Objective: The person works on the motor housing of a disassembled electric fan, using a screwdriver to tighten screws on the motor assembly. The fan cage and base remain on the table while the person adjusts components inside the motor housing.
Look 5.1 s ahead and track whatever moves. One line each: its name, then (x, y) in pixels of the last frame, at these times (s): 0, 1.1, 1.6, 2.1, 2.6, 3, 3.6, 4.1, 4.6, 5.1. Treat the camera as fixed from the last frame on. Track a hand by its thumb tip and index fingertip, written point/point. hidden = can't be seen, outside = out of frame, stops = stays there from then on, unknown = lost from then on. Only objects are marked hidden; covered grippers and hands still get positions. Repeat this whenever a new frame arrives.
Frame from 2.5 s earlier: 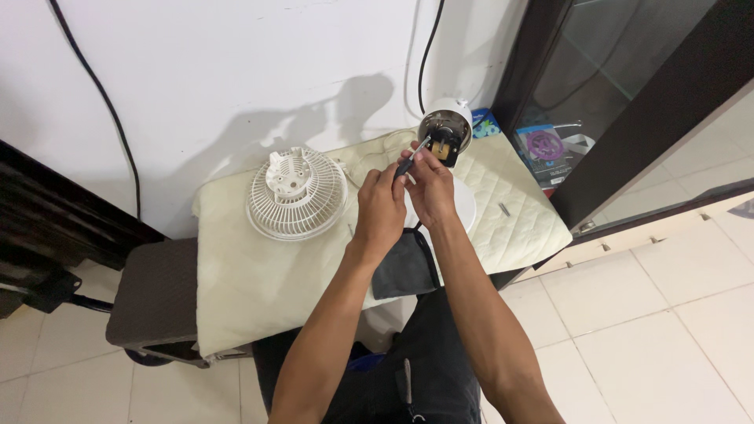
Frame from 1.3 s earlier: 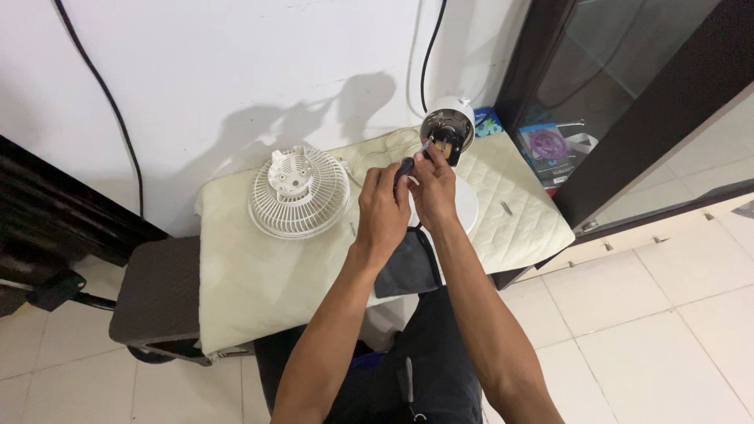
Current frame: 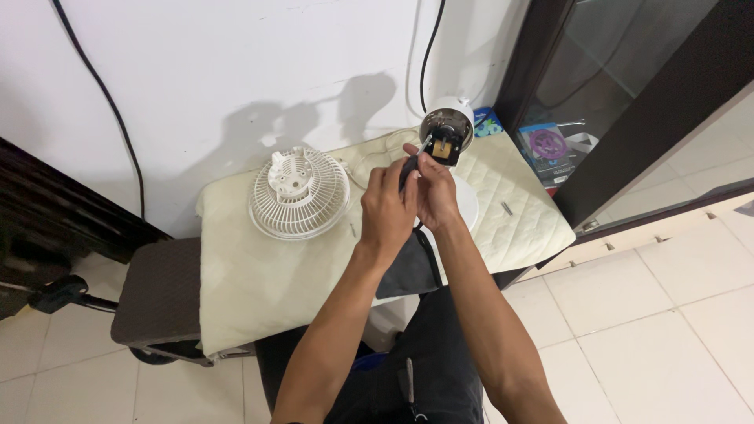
left hand: (415, 176)/(406, 160) (413, 180)/(413, 165) (414, 175)/(409, 159) (411, 180)/(405, 162) (411, 179)/(404, 162) (412, 180)/(403, 163) (411, 179)/(406, 164) (408, 178)/(401, 165) (416, 188)/(401, 173) (420, 190)/(404, 177)
right hand: (425, 154)/(406, 145) (424, 154)/(405, 147) (423, 153)/(403, 146) (420, 153)/(401, 146) (421, 153)/(404, 146) (422, 153)/(405, 146) (421, 152)/(405, 144) (419, 167)/(424, 153) (417, 173)/(416, 160) (409, 176)/(412, 165)

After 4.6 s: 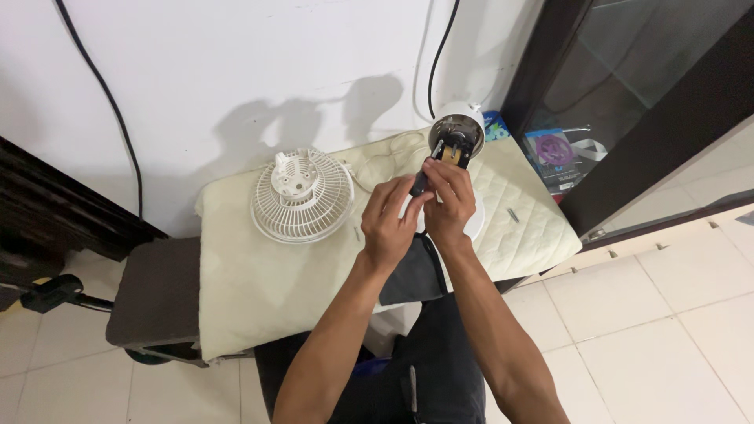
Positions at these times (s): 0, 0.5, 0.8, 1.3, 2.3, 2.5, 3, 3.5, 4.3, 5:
right hand: (427, 177)/(426, 164) (418, 180)/(423, 169) (422, 179)/(422, 168) (419, 178)/(423, 167) (421, 178)/(422, 165) (419, 177)/(423, 165) (446, 172)/(428, 173) (431, 165)/(420, 164) stops

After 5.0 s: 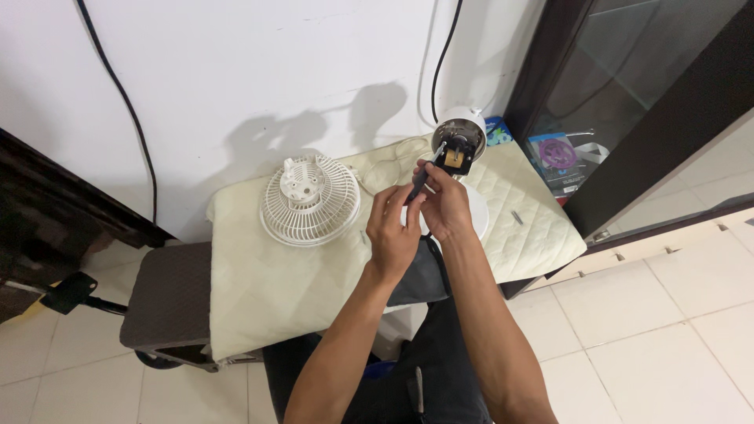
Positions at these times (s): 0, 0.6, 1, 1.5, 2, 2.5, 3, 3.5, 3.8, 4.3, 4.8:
right hand: (432, 166)/(422, 163) (436, 164)/(423, 161) (435, 161)/(421, 160) (434, 162)/(420, 160) (433, 163)/(420, 161) (429, 182)/(423, 166) (425, 184)/(421, 168) (424, 180)/(422, 167) (426, 178)/(425, 167) (423, 179)/(425, 166) (420, 181)/(423, 169)

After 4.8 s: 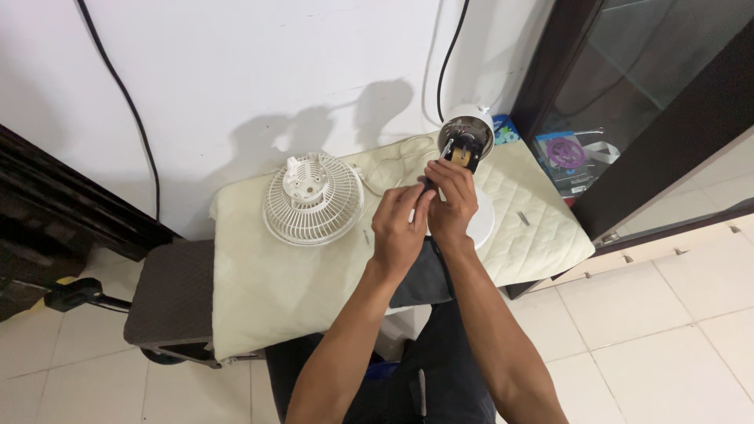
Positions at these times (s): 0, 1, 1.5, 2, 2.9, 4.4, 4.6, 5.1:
left hand: (431, 193)/(422, 181) (427, 195)/(422, 177) (426, 194)/(426, 177) (422, 183)/(418, 168) (426, 179)/(422, 163) (435, 167)/(431, 173) (435, 167)/(429, 168) (436, 172)/(429, 158)
right hand: (425, 180)/(427, 168) (429, 175)/(430, 164) (431, 176)/(433, 162) (461, 160)/(465, 144) (456, 158)/(455, 152) (457, 162)/(496, 110) (458, 157)/(481, 115) (460, 161)/(505, 131)

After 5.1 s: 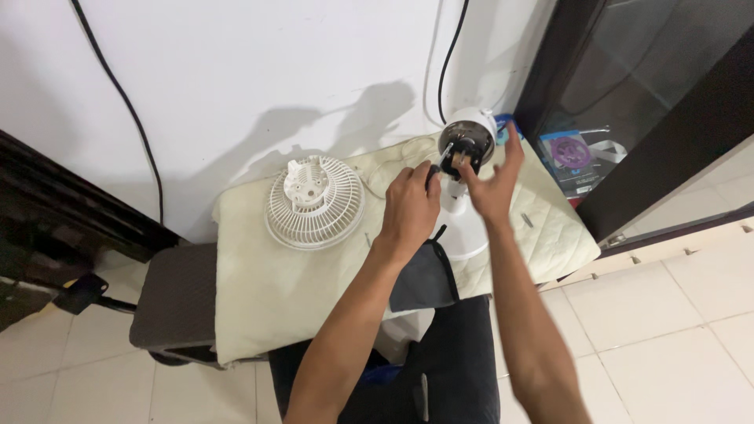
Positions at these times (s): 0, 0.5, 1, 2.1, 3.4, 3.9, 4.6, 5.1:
left hand: (436, 176)/(429, 161) (431, 178)/(425, 169) (432, 180)/(420, 178) (428, 188)/(420, 179) (424, 196)/(426, 185) (422, 195)/(424, 183) stops
right hand: (462, 162)/(509, 131) (441, 165)/(429, 170) (446, 168)/(426, 165) (443, 163)/(425, 159) (430, 181)/(428, 168) (429, 178)/(428, 164) stops

